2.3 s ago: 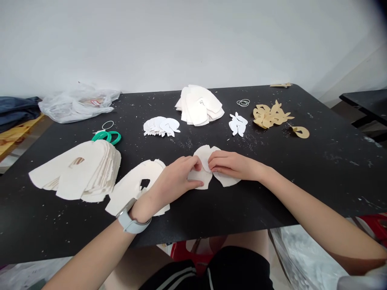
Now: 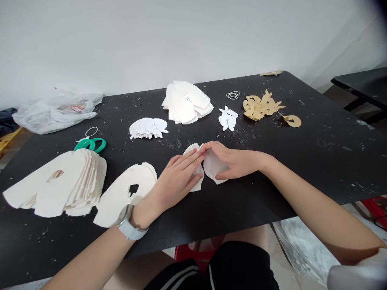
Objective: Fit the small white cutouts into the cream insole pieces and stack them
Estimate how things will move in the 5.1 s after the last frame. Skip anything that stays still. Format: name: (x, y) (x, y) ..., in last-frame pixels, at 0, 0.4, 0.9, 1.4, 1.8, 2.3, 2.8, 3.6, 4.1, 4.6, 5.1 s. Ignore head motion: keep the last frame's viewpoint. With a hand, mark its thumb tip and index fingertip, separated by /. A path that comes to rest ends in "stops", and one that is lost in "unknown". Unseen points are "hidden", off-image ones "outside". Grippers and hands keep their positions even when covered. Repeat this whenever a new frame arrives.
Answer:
cream insole piece with white cutout attached: (204, 163) (203, 161) (204, 165) (206, 170) (202, 173) (198, 170) (194, 156) (193, 145) (180, 152) (186, 160) (187, 148)
left hand: (201, 174)/(208, 157) (206, 181)/(209, 157) (202, 178)/(194, 149) (199, 182)/(197, 158) (196, 163)/(196, 163) (193, 162)/(194, 167) (193, 161)/(192, 162) (191, 162)/(185, 153) (189, 169)/(191, 150) (177, 151)/(184, 148) (190, 168)/(193, 163)
right hand: (218, 176)/(200, 153) (209, 177)/(207, 163) (210, 169)/(207, 145) (206, 164)/(201, 144) (200, 164)/(193, 141) (197, 159)/(198, 164) (200, 159)/(196, 154) (199, 162)/(197, 149) (193, 184)/(182, 150) (199, 155)/(194, 154) (199, 150)/(196, 145)

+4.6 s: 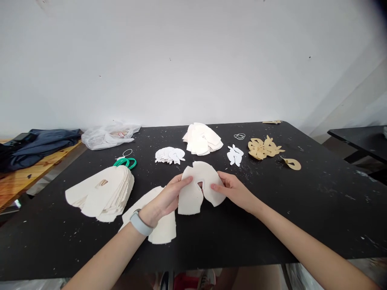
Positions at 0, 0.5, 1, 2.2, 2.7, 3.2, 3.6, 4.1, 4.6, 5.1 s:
cream insole piece with white cutout attached: (200, 185) (202, 176) (204, 134) (204, 138) stops
cream notched insole piece: (154, 216) (154, 216) (154, 216) (154, 214) (165, 215) (225, 220) (216, 205) stops
small white U-shaped cutout: hidden hidden hidden (232, 155) (233, 155) (218, 160) (210, 168) (199, 175) stops
left hand: (195, 177)/(200, 175) (204, 192)/(205, 189) (186, 175)/(185, 166) (157, 203)/(161, 195) (170, 200)/(164, 205) (216, 209)/(220, 201) (207, 197)/(212, 200) (203, 186)/(202, 191) (201, 184)/(200, 192) (198, 182)/(195, 192)
right hand: (212, 183)/(208, 181) (212, 178)/(209, 174) (211, 135)/(214, 130) (239, 154)/(238, 154) (240, 152)/(241, 152) (226, 157)/(226, 157) (219, 168)/(219, 170) (208, 186)/(202, 187) (205, 184)/(204, 189) (205, 182)/(209, 188)

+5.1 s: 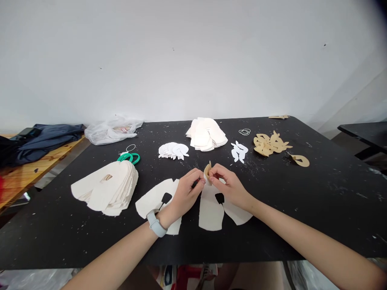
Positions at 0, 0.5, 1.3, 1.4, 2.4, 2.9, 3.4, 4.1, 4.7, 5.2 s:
small white U-shaped cutout: (207, 172) (204, 172) (217, 174) (220, 180) (210, 195) (212, 185) (215, 169) (210, 170) (217, 179) (223, 194)
brown U-shaped backing paper: (209, 171) (217, 165) (264, 142) hidden hidden hidden hidden hidden hidden hidden
left hand: (203, 178)/(201, 187) (194, 173)/(190, 181) (203, 178)/(204, 184) (203, 179)/(206, 184) (195, 179)/(201, 183) (194, 174)/(199, 176) (208, 180)/(207, 182) (204, 177)/(204, 181) (212, 187)/(210, 194) (215, 199)/(210, 209)
right hand: (211, 177)/(215, 184) (224, 159)/(224, 165) (266, 140)/(262, 139) (253, 145)/(250, 145) (219, 196)/(216, 198) (222, 185)/(222, 189) (224, 171)/(226, 175) (221, 174)/(222, 178) (226, 184)/(229, 192) (234, 196)/(234, 205)

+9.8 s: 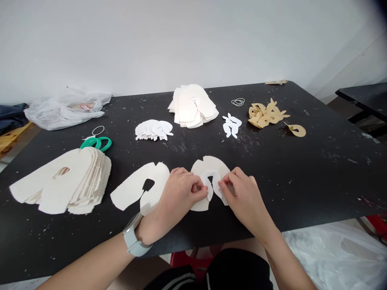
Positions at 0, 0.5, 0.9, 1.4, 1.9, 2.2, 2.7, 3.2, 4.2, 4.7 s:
left hand: (202, 186)/(193, 195) (201, 185)/(191, 194) (201, 185)/(193, 196) (203, 186)/(195, 195) (203, 182)/(208, 172) (206, 191)/(209, 176) (207, 192)/(210, 171) (210, 196)/(211, 172) (215, 201)/(211, 185) (214, 202)/(210, 186)
right hand: (222, 181)/(224, 191) (222, 181)/(225, 191) (222, 181)/(225, 191) (222, 182)/(226, 192) (229, 180)/(230, 185) (226, 193)/(223, 186) (224, 195)/(221, 191) (223, 198)/(222, 193) (221, 192)/(219, 194) (220, 201)/(215, 199)

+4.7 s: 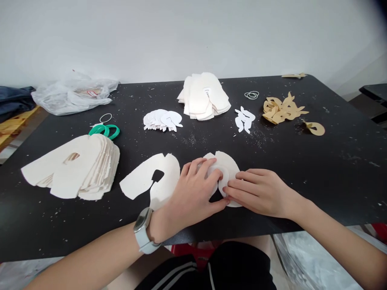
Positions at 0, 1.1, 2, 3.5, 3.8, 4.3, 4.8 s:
cream notched insole piece: (221, 176) (220, 175) (220, 176) (215, 219) (234, 237) (226, 175) (217, 171)
small white U-shaped cutout: (222, 175) (222, 175) (221, 176) (215, 218) hidden hidden hidden
left hand: (225, 197)/(222, 181) (223, 198)/(221, 182) (224, 193)/(227, 191) (174, 141)/(198, 142) (188, 148)/(227, 164) (218, 179)/(217, 159) (211, 163)/(215, 157)
right hand: (232, 196)/(227, 193) (232, 198)/(230, 198) (246, 201)/(235, 201) (224, 264)/(209, 281) (301, 222)/(307, 225) (266, 184)/(270, 188) (245, 189)/(252, 179)

